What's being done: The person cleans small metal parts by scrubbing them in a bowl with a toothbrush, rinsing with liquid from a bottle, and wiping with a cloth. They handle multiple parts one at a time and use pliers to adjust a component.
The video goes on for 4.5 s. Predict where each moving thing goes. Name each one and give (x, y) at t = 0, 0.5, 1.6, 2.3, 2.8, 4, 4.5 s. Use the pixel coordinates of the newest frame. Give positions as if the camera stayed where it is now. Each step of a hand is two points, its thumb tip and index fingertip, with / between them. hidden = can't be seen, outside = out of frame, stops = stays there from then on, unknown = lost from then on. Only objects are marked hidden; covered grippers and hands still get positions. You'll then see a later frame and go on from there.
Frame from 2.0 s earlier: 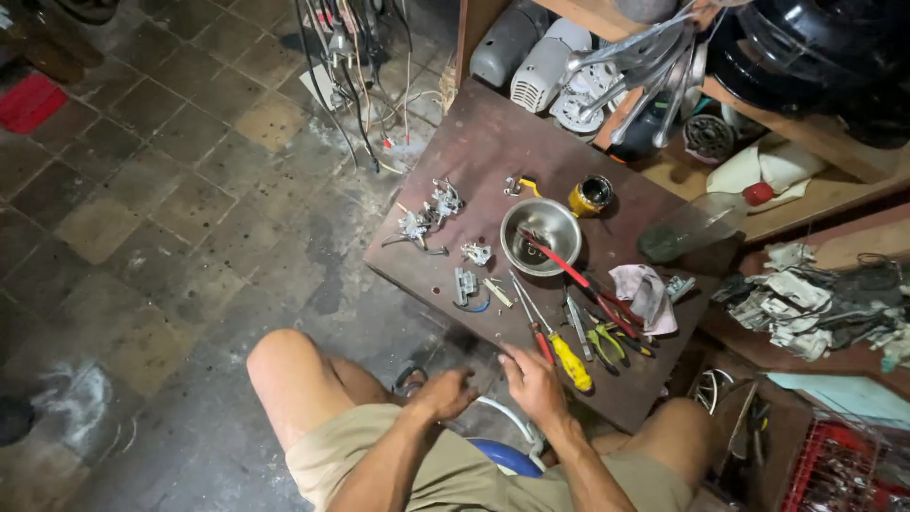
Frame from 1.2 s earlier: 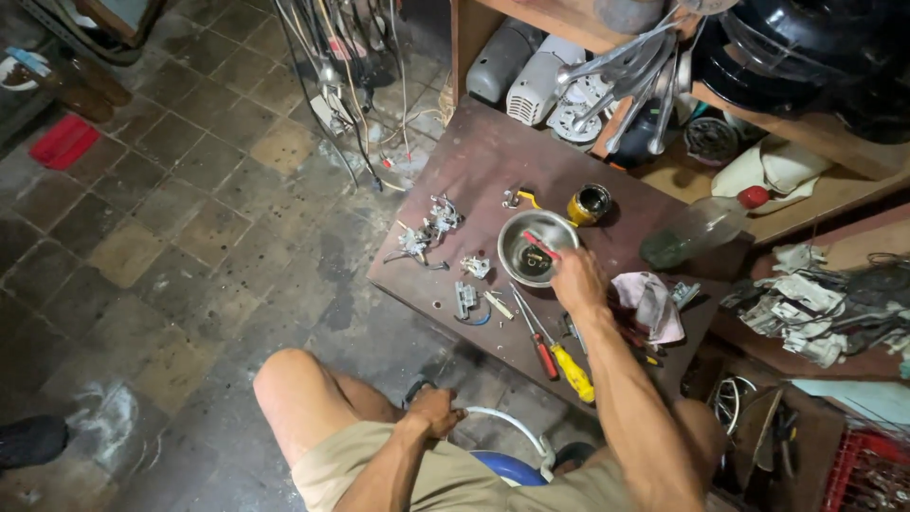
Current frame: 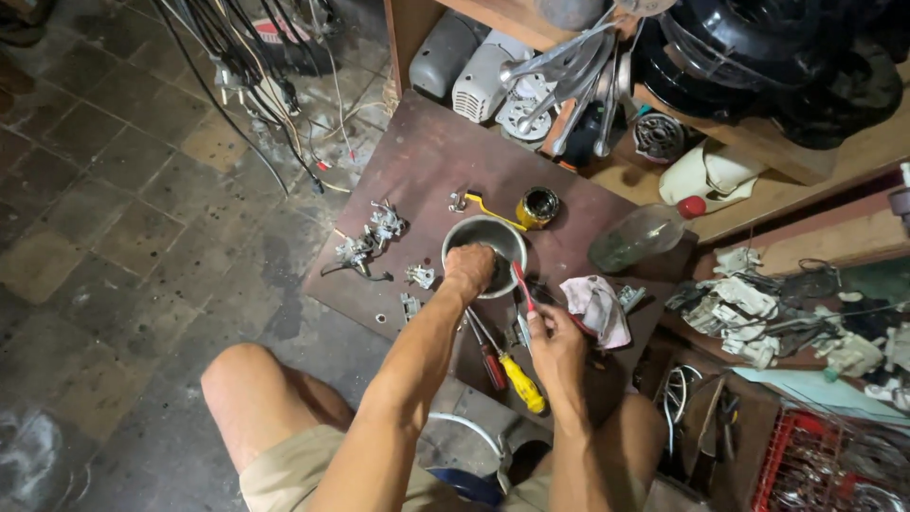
red toothbrush: (526, 293) hidden (499, 287) (503, 280) (496, 283) (510, 269) (498, 269)
left hand: (481, 269)/(479, 271) (466, 263)/(462, 256) (469, 275)/(470, 270) (466, 267)/(468, 274) (467, 267)/(473, 278) (466, 264)/(475, 271) (482, 266)/(482, 258)
right hand: (531, 316)/(534, 307) (488, 295)/(488, 290) (506, 300)/(506, 292) (508, 297)/(510, 287) (506, 297)/(506, 288) (517, 290)/(516, 280) (507, 292)/(504, 283)

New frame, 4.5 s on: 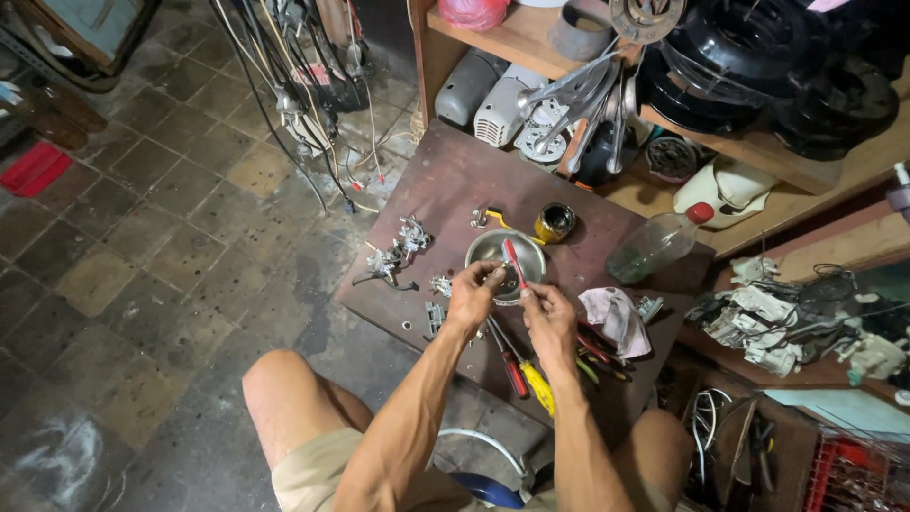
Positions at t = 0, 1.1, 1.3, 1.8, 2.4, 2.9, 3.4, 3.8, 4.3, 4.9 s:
red toothbrush: (519, 272) (512, 284) (517, 286) (517, 289) (515, 287) (521, 280) (510, 286) (521, 284) (524, 285) (514, 291)
small brass valve part: (499, 269) (493, 260) (491, 260) (486, 279) (485, 277) (483, 269) (481, 270) (481, 271) (476, 266) (468, 267)
left hand: (504, 270)/(503, 264) (499, 265)/(494, 258) (492, 265)/(492, 257) (488, 283)/(489, 274) (481, 275)/(495, 283) (485, 276)/(487, 266) (489, 277)/(490, 269) (489, 277)/(488, 271) (485, 273)/(484, 263) (477, 271)/(478, 258)

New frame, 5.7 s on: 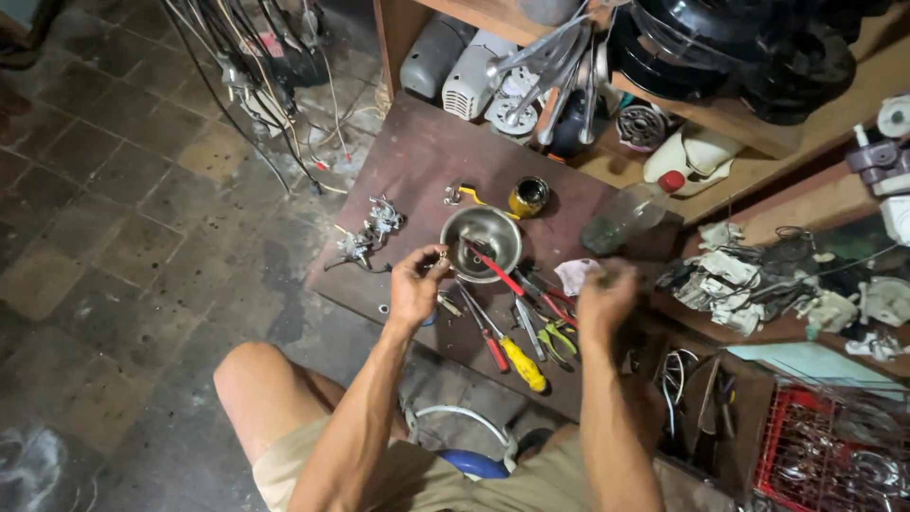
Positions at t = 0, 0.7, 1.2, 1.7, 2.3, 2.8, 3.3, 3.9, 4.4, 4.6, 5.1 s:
small brass valve part: (442, 255) (434, 349) (420, 347) (424, 343) (456, 315) (449, 315) (458, 323) (465, 329) stops
thin metal rod: hidden hidden hidden (543, 263) (562, 336) (490, 352) (484, 344) stops
left hand: (452, 262)/(451, 247) (438, 356)/(435, 344) (426, 354)/(421, 340) (429, 351)/(425, 337) (464, 326)/(458, 314) (452, 320)/(446, 312) (468, 324)/(459, 315) (474, 334)/(465, 323) (474, 336)/(466, 329) stops
right hand: (596, 268)/(606, 263) (547, 291)/(546, 273) (553, 285)/(548, 262) (554, 289)/(551, 267) (528, 330)/(534, 315) (491, 355)/(493, 342) (493, 345)/(486, 333) (489, 347)/(481, 333) stops

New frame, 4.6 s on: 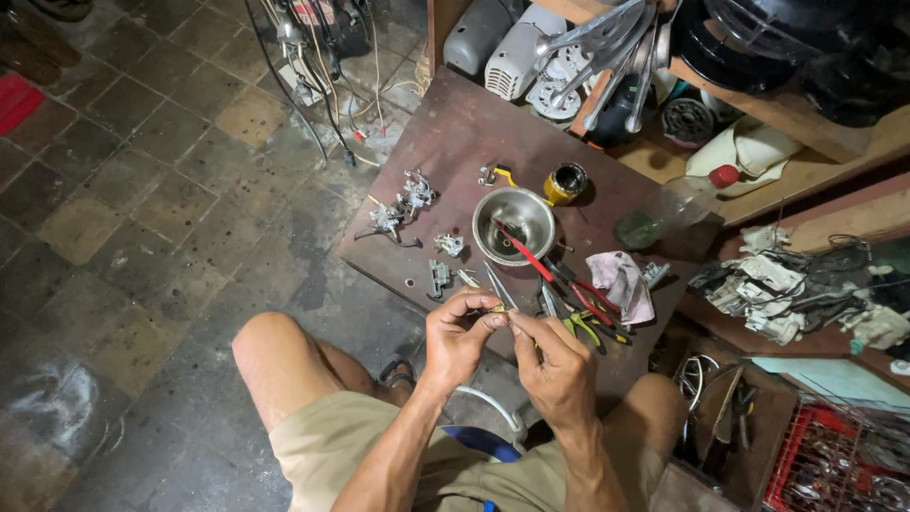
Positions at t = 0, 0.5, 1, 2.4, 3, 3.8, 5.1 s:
small brass valve part: (499, 309) (500, 310) (502, 311) (501, 309) (479, 290) (457, 296) (491, 247)
thin metal rod: (513, 317) (514, 319) (514, 320) (524, 331) (555, 294) (581, 250) (581, 250)
left hand: (506, 314)/(497, 305) (509, 314)/(503, 307) (509, 314)/(502, 308) (509, 311)/(502, 308) (483, 297)/(479, 289) (460, 303)/(455, 293) (495, 250)/(496, 243)
right hand: (520, 325)/(511, 313) (523, 327)/(513, 312) (525, 327)/(513, 313) (522, 328)/(512, 315) (564, 307)/(560, 289) (525, 267)/(525, 258) (533, 267)/(532, 260)

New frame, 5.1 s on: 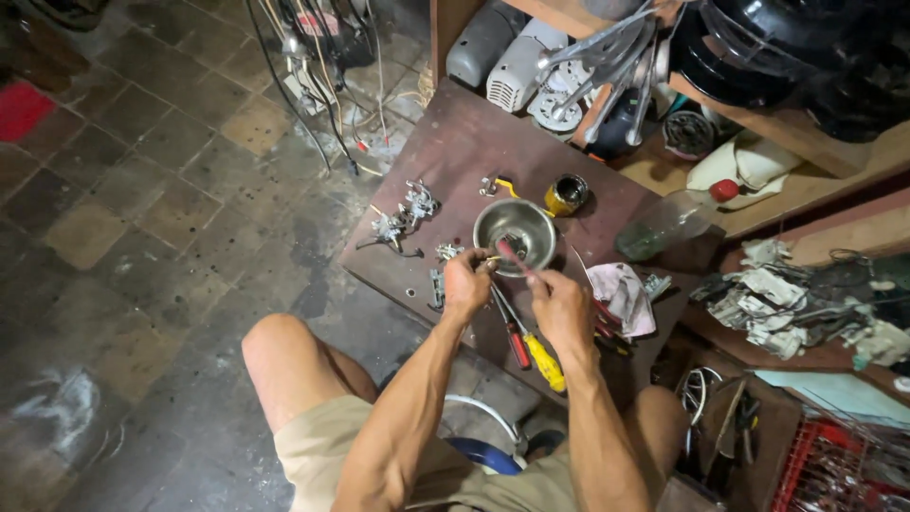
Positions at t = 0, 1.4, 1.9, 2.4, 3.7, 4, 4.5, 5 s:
left hand: (494, 262)/(495, 255) (485, 250)/(499, 263) (497, 258)/(498, 263) (486, 255)/(483, 244) (497, 259)/(495, 249) (507, 260)/(504, 248) (517, 262)/(506, 248) (512, 270)/(490, 236)

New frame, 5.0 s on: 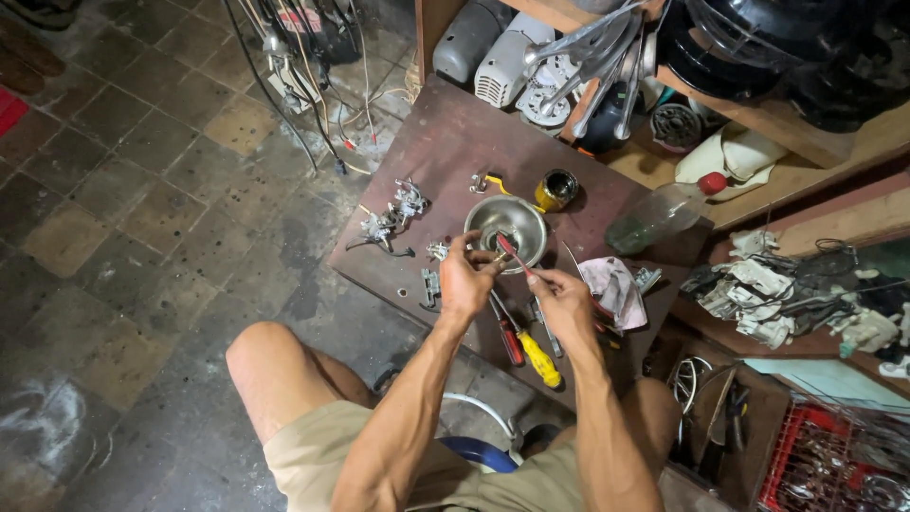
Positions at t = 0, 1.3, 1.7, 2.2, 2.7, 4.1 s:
red toothbrush: (522, 263) (521, 249) (538, 251) stops
small brass valve part: (498, 256) (470, 253) (481, 241) (505, 241) (515, 243) (510, 235)
clear plastic bottle with red cap: (658, 218) (658, 218) (659, 212) (631, 238) (639, 215) (625, 217)
left hand: (505, 269)/(481, 236) (477, 257)/(475, 247) (488, 250)/(484, 237) (520, 250)/(520, 239) (523, 249)/(524, 240) (519, 244)/(519, 234)
right hand: (534, 282)/(532, 274) (554, 231)/(557, 226) (623, 216)/(681, 213) (626, 269)/(617, 212) (623, 220)/(598, 202) (618, 246)/(599, 194)

